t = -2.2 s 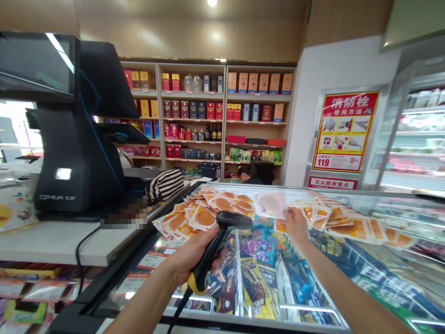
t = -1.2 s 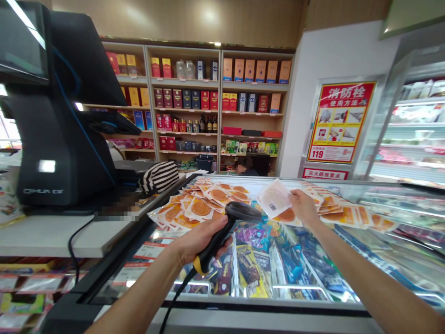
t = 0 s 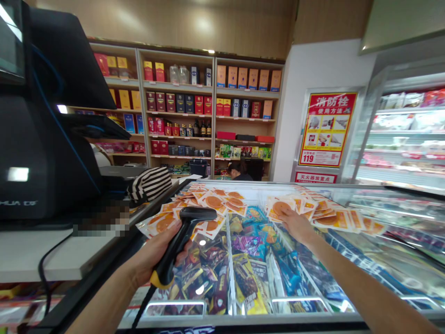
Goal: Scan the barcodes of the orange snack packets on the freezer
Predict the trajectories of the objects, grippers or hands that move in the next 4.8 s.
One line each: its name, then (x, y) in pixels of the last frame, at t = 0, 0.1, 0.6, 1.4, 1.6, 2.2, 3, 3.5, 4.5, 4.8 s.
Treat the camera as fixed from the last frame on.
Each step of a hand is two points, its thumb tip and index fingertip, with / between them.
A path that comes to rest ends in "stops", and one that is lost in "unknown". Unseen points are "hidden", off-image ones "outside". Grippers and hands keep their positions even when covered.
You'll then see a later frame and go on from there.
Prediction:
black and yellow barcode scanner: (181, 239) (178, 240) (170, 243) (204, 252) (208, 251) (219, 247) (246, 228) (249, 227) (261, 220) (263, 224)
orange snack packet: (280, 209) (286, 209) (314, 227) stops
orange snack packet: hidden hidden hidden (266, 212) (269, 211) (271, 207) (285, 208) (290, 206) (296, 228) (296, 228)
left hand: (184, 223)/(190, 237) (181, 224)/(187, 238) (175, 226)/(180, 242) (209, 234)/(214, 251) (214, 234)/(218, 251) (220, 225)/(230, 243) (245, 211)/(256, 222) (247, 208)/(257, 221) (258, 207)/(265, 212) unknown
right hand: (286, 222)/(278, 217) (295, 223)/(288, 219) (246, 215)/(247, 209) (282, 210)/(278, 206) (285, 210)/(282, 206) (287, 210)/(282, 209) (303, 214)/(296, 213) (307, 214)/(301, 210) (308, 223)/(299, 219) (261, 209)/(254, 213)

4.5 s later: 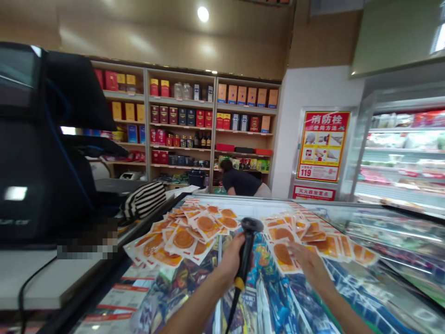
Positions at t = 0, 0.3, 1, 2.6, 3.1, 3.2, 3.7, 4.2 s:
black and yellow barcode scanner: (247, 249) (250, 252) (248, 254) (328, 239) (309, 242) (302, 243) (279, 245) (242, 241)
orange snack packet: hidden hidden (192, 210) (257, 235) (264, 244) stops
right hand: (295, 252)/(288, 245) (248, 236)/(242, 239) (246, 237)/(240, 247) (323, 228)/(320, 235) unknown

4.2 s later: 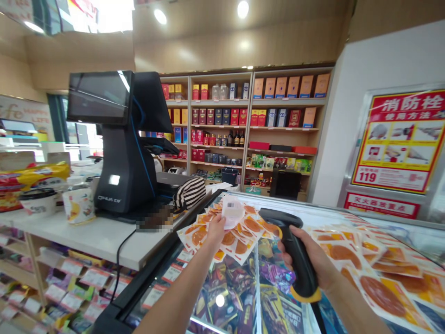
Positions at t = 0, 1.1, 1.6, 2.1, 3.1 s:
black and yellow barcode scanner: (296, 250) outside outside (397, 281) (314, 272)
orange snack packet: (232, 212) (312, 249) (358, 275) stops
left hand: (226, 219)/(230, 213) (312, 263)/(302, 238) (324, 265)/(312, 238) (253, 229)/(251, 220) (240, 222)/(241, 217)
right hand: (289, 230)/(282, 240) (441, 266)/(438, 270) outside (386, 263)/(379, 273) (309, 247)/(296, 252)

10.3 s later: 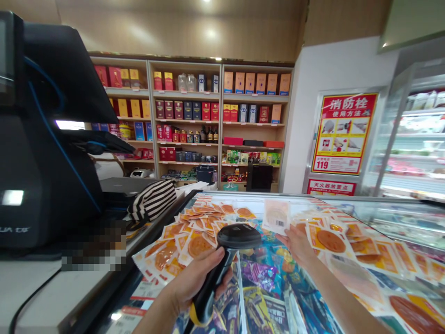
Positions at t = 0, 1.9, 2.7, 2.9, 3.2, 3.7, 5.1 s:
black and yellow barcode scanner: (222, 264) (195, 246) (201, 250) (203, 254) (202, 250) (206, 250) (181, 265)
orange snack packet: (276, 216) hidden (301, 232) (301, 232) (301, 232) (301, 232) hidden
orange snack packet: hidden hidden (263, 223) (264, 224) (264, 224) (267, 221) (296, 233)
left hand: (224, 248)/(232, 262) (199, 229)/(202, 243) (208, 234)/(209, 254) (209, 237)/(211, 254) (207, 234)/(213, 249) (209, 236)/(214, 252) (191, 243)/(191, 264)

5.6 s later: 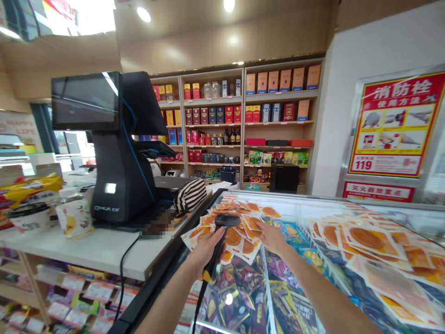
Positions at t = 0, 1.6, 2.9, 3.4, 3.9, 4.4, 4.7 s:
black and yellow barcode scanner: (219, 241) (258, 256) (232, 245) (204, 243) (221, 250) (247, 252) (259, 257)
orange snack packet: (253, 225) (301, 221) (329, 233) (324, 234) (324, 234) hidden hidden
orange snack packet: hidden hidden hidden (249, 232) (249, 238) (278, 227) (297, 221)
left hand: (223, 227)/(224, 241) (264, 240)/(265, 258) (239, 228)/(239, 244) (209, 228)/(211, 241) (226, 233)/(227, 250) (254, 235)/(255, 254) (266, 241)/(268, 259)
right hand: (264, 235)/(254, 222) (311, 225)/(300, 217) (324, 235)/(320, 224) (251, 241)/(249, 225) (253, 240)/(250, 229) unknown

